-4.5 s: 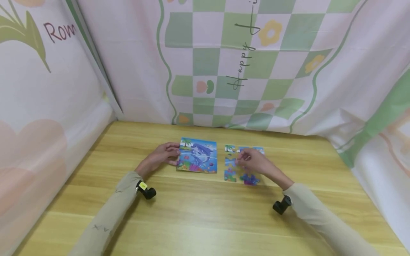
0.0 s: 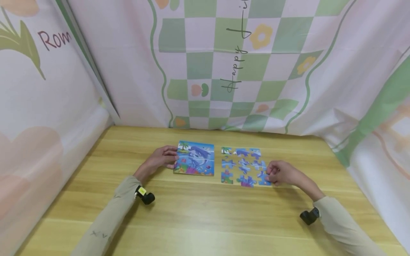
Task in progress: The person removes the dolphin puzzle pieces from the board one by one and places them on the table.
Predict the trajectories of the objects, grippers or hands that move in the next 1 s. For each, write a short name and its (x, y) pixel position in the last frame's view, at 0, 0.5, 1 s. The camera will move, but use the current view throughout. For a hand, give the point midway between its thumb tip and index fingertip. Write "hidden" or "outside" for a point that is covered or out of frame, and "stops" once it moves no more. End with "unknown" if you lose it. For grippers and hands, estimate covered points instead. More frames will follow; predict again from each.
right hand: (276, 177) (277, 171) (273, 164)

